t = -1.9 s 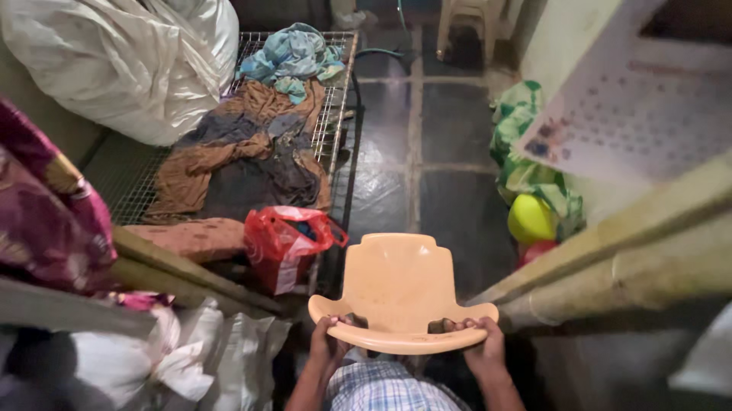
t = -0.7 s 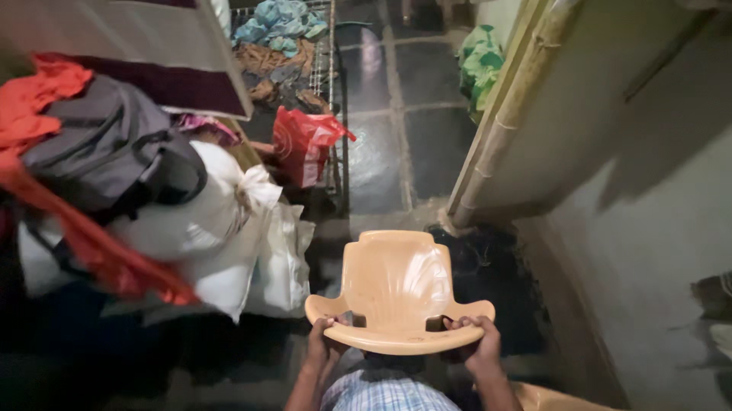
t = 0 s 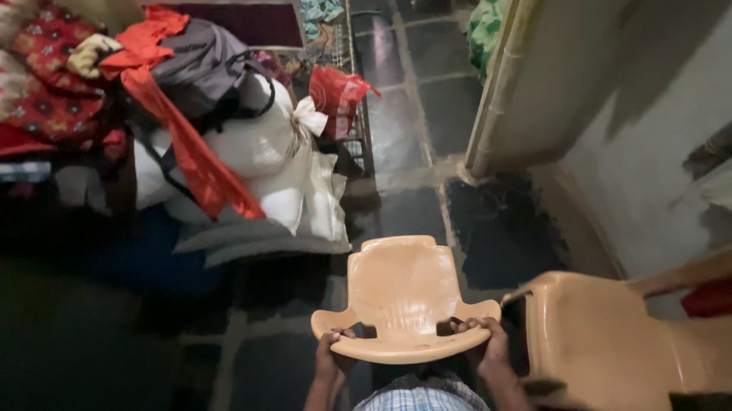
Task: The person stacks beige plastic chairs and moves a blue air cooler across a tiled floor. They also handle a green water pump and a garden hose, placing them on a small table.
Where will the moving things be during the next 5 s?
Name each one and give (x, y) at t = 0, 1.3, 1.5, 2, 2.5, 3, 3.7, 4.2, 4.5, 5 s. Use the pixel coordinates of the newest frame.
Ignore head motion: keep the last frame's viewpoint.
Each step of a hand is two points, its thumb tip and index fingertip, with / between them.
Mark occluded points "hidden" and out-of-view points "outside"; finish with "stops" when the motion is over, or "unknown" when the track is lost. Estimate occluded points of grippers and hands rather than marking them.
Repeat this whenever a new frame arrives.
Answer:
beige plastic chair: (405, 300) outside outside outside outside outside outside outside outside outside
left hand: (336, 335)/(341, 331) outside outside outside outside outside outside outside outside outside
right hand: (481, 319)/(480, 325) outside outside outside outside outside outside outside outside outside

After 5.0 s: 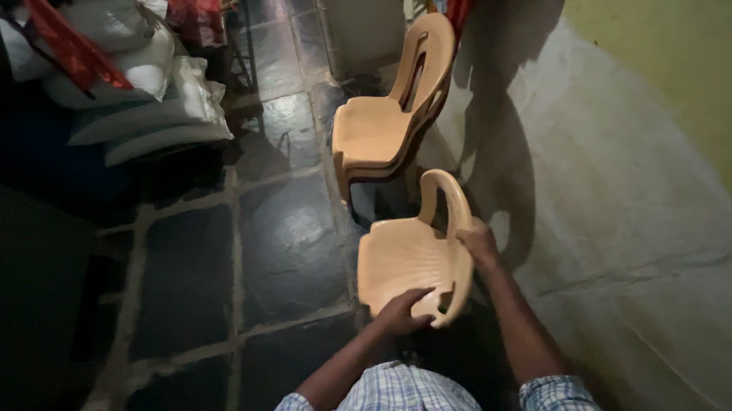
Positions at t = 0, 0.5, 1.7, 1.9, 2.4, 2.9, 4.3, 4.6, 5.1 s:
beige plastic chair: (421, 258) (429, 261) (476, 235) (485, 236) (493, 238) stops
stack of beige plastic chairs: (391, 120) (391, 120) (391, 120) (391, 120) (391, 120) (391, 120) (410, 117) (445, 129) (454, 131)
left hand: (433, 320)/(436, 283) (426, 314)/(424, 301) (518, 285)/(511, 270) (512, 281)/(500, 272) (470, 246)/(463, 238) (435, 228)/(433, 222) (417, 178)/(411, 175) (434, 188)/(430, 186) (437, 183)/(433, 180)
right hand: (458, 234)/(461, 224) (471, 229)/(475, 217) (553, 184)/(555, 173) (561, 189)/(574, 172) (498, 198)/(500, 187) (464, 183)/(461, 184) (461, 79)/(464, 79) (516, 72)/(516, 75) (502, 127)/(517, 108)

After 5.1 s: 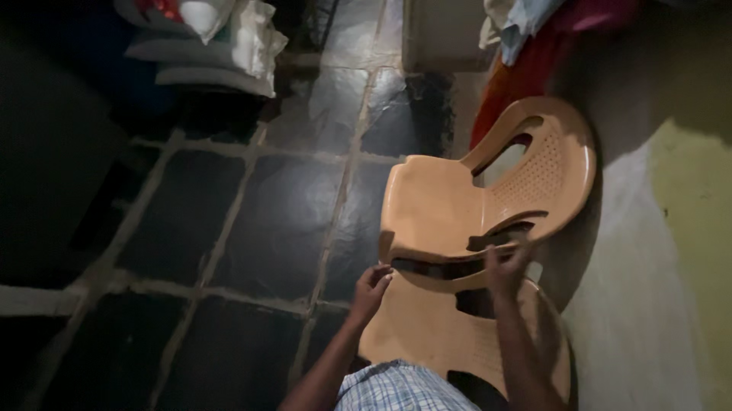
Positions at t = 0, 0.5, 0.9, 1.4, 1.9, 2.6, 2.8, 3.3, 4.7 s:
left hand: (388, 276)/(388, 268) (346, 303)/(345, 292) (308, 330)/(306, 318) (277, 390)/(282, 375) outside outside outside outside outside
right hand: (492, 247)/(521, 234) (399, 281)/(398, 271) (373, 304)/(373, 295) (339, 389)/(343, 376) outside outside outside outside outside

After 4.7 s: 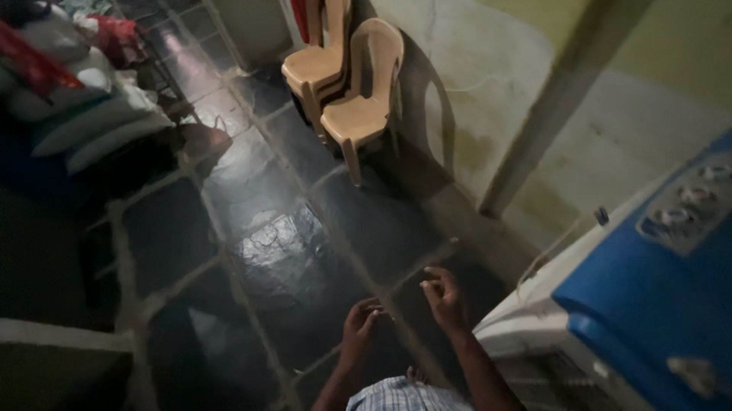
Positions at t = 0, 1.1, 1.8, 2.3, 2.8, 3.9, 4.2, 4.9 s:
blue and white air cooler: (640, 308) (640, 308) (707, 331) (707, 317) (698, 315) (629, 261) (641, 263) (632, 247)
left hand: (376, 313)/(376, 301) outside outside/(566, 407) outside/(598, 365) outside (574, 397)/(575, 367) (587, 393)/(584, 365) (578, 360)/(565, 351)
right hand: (425, 284)/(427, 271) outside outside outside outside outside/(596, 379) outside outside

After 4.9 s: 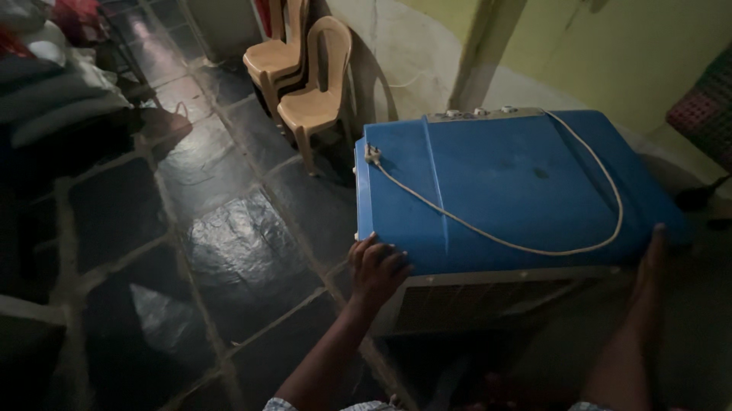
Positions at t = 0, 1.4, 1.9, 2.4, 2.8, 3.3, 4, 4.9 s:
blue and white air cooler: (509, 211) (353, 191) (311, 187) (320, 187) (314, 184) (278, 179) (282, 174) (270, 160)
left hand: (412, 263)/(401, 254) (285, 255)/(286, 248) (240, 271)/(226, 255) (255, 280)/(232, 254) (238, 290)/(226, 279) (303, 285)/(270, 240) (245, 254)/(231, 223) (249, 226)/(242, 227)
right hand: (658, 218)/(712, 233) (263, 333)/(289, 293) (267, 342)/(271, 327) (421, 248)/(434, 247) (401, 244)/(418, 245) (334, 259)/(368, 248) (304, 291)/(321, 277) (317, 240)/(318, 242)

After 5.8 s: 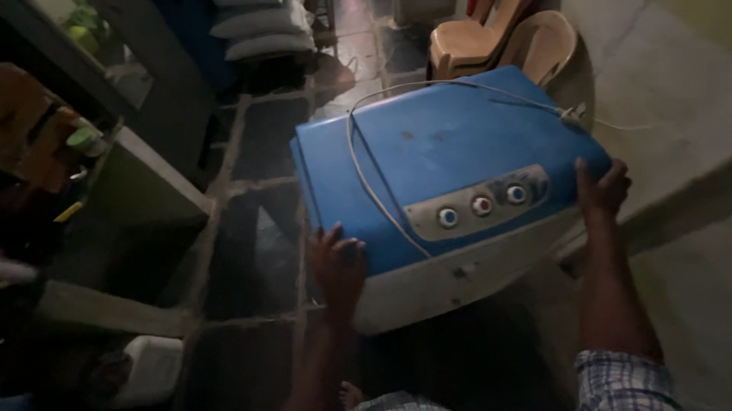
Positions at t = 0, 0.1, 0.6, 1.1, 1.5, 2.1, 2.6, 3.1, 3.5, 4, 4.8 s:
blue and white air cooler: (446, 194) (433, 190) (380, 165) (369, 153) (386, 130) (407, 95) (403, 79) (380, 73) (369, 84) (359, 71) (359, 72)
left hand: (361, 241)/(350, 240) (335, 228)/(327, 226) (259, 153)/(261, 149) (258, 130)/(242, 122) (273, 129)/(259, 129) (308, 113)/(293, 114) (304, 94)/(294, 101) (278, 62)/(272, 68) (269, 58)/(269, 68) (276, 64)/(256, 62) (406, 147)/(375, 123)
right hand: (573, 165)/(614, 162) (560, 169)/(603, 169) (477, 195)/(520, 197) (481, 178)/(511, 186) (497, 146)/(528, 144) (511, 86)/(530, 87) (501, 53)/(509, 59) (484, 90)/(502, 97) (441, 130)/(463, 133) (398, 115)/(398, 94) (449, 76)/(451, 61)

